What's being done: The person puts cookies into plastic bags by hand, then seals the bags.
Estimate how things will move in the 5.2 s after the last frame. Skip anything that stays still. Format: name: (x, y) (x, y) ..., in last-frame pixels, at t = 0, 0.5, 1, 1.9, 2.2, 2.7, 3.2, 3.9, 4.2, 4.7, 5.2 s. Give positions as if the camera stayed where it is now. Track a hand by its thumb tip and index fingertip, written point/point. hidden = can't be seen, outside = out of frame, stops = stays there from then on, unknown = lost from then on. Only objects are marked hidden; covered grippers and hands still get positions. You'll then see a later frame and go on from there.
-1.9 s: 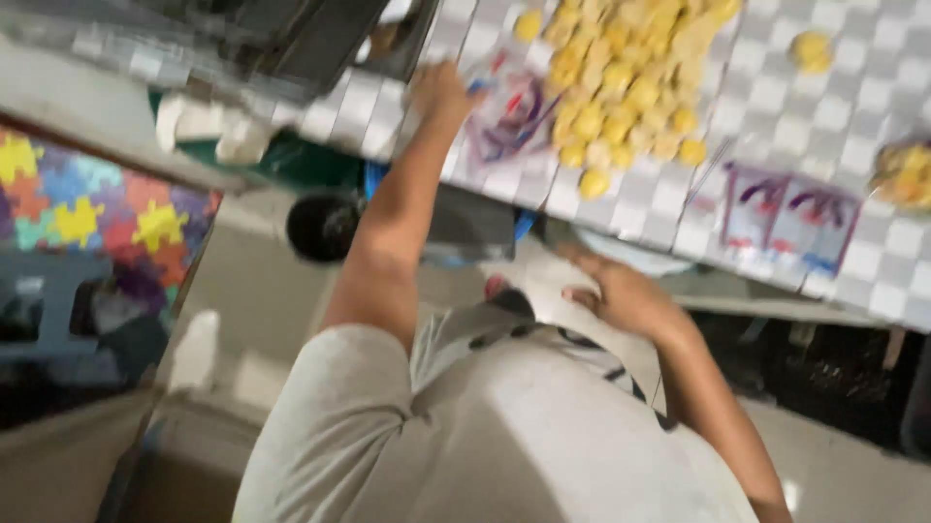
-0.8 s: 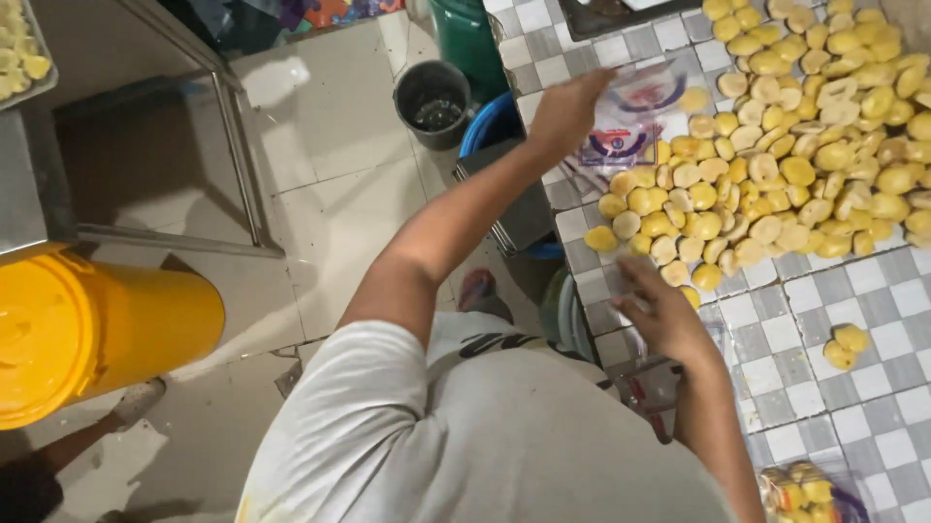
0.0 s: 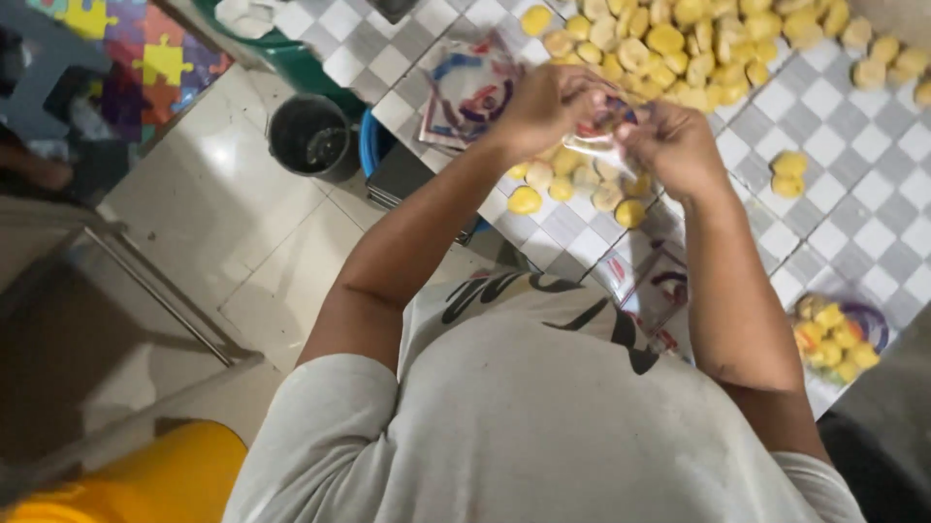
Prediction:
clear printed plastic bag: (602, 128) (575, 162) (640, 210) (684, 297) (670, 285) (671, 287) (674, 282) (675, 289) (715, 244) (734, 234) (744, 223)
round yellow cookie: hidden hidden (721, 158) (694, 307) (685, 300) (680, 299) (669, 308) (667, 313) (691, 263) (711, 262) (706, 256)
round yellow cookie: (787, 185) (787, 185) (787, 185) (787, 188) (763, 179) (710, 247) (674, 276) (676, 288) (704, 251) (703, 240) (724, 233)
round yellow cookie: (790, 164) (790, 164) (790, 164) (790, 164) (790, 164) (790, 164) (761, 163) (671, 273) (735, 250) (774, 248) (776, 236)
left hand: (601, 93)/(612, 101) (592, 148)/(588, 151) (642, 189)/(639, 187) (703, 254)/(720, 259) (687, 235)/(703, 240) (683, 239)/(694, 242) (686, 238)/(702, 240) (699, 262)/(702, 247) (734, 221)/(760, 206) (729, 235)/(747, 221) (749, 233)/(742, 225)
right hand: (619, 135)/(624, 140) (647, 155)/(689, 130) (741, 161)/(722, 159) (797, 206)/(798, 200) (760, 180)/(786, 173) (722, 250)/(723, 236) (768, 168)/(767, 165) (692, 243)/(694, 238) (710, 272)/(711, 225) (736, 253)/(764, 231) (725, 252)/(751, 226)

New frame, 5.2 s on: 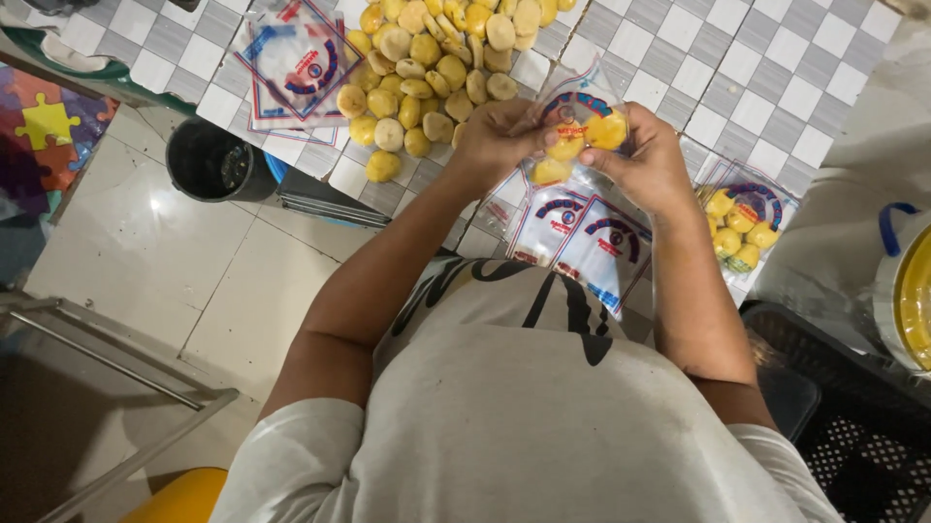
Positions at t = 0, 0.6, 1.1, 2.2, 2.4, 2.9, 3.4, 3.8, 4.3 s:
clear printed plastic bag: (575, 125) (591, 126) (601, 114) (603, 136) (594, 153) (588, 146) (585, 158) (574, 191) (571, 183)
round yellow cookie: (548, 171) (556, 164) (608, 171) (602, 192) (594, 205) (539, 182) (544, 193) (530, 215) (536, 202)
round yellow cookie: (564, 142) (582, 134) (560, 123) (583, 163) (575, 178) (573, 174) (574, 179) (552, 217) (561, 206)
round yellow cookie: (605, 131) (622, 133) (597, 123) (558, 135) (551, 141) (608, 182) (613, 170) (581, 211) (592, 193)
left hand: (566, 133)/(560, 127) (584, 137)/(575, 90) (587, 146)/(566, 109) (577, 138)/(573, 122) (573, 147)/(568, 133) (576, 157)/(565, 146) (585, 159)/(583, 155) (564, 196)/(562, 187) (558, 153)/(568, 155)
right hand: (576, 163)/(596, 128) (583, 148)/(593, 123) (585, 147)/(594, 130) (578, 135)/(592, 137) (565, 155)/(577, 151) (582, 184)/(578, 163) (582, 200)/(613, 139) (626, 128)/(626, 113) outside

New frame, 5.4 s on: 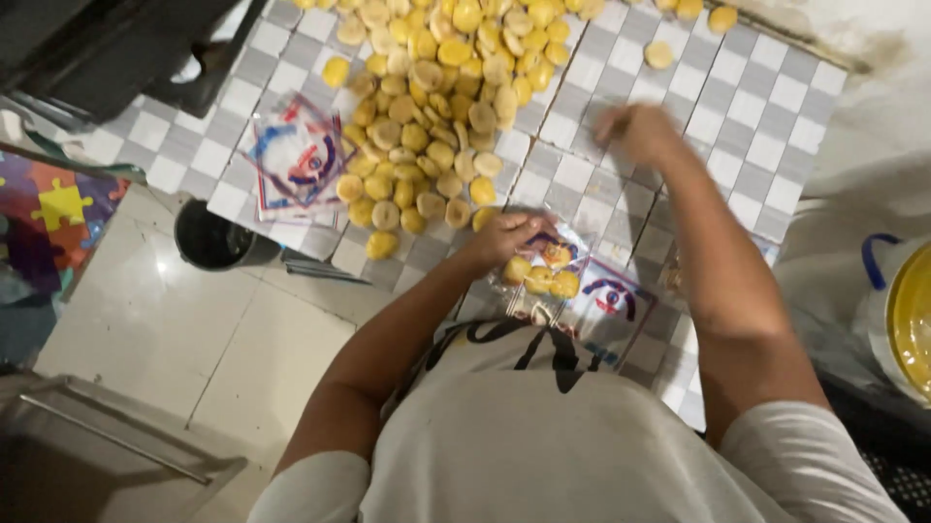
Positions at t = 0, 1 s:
round pale tan cookie: (659, 55) (576, 90)
right hand: (618, 145)/(604, 134) (588, 89)/(581, 85)

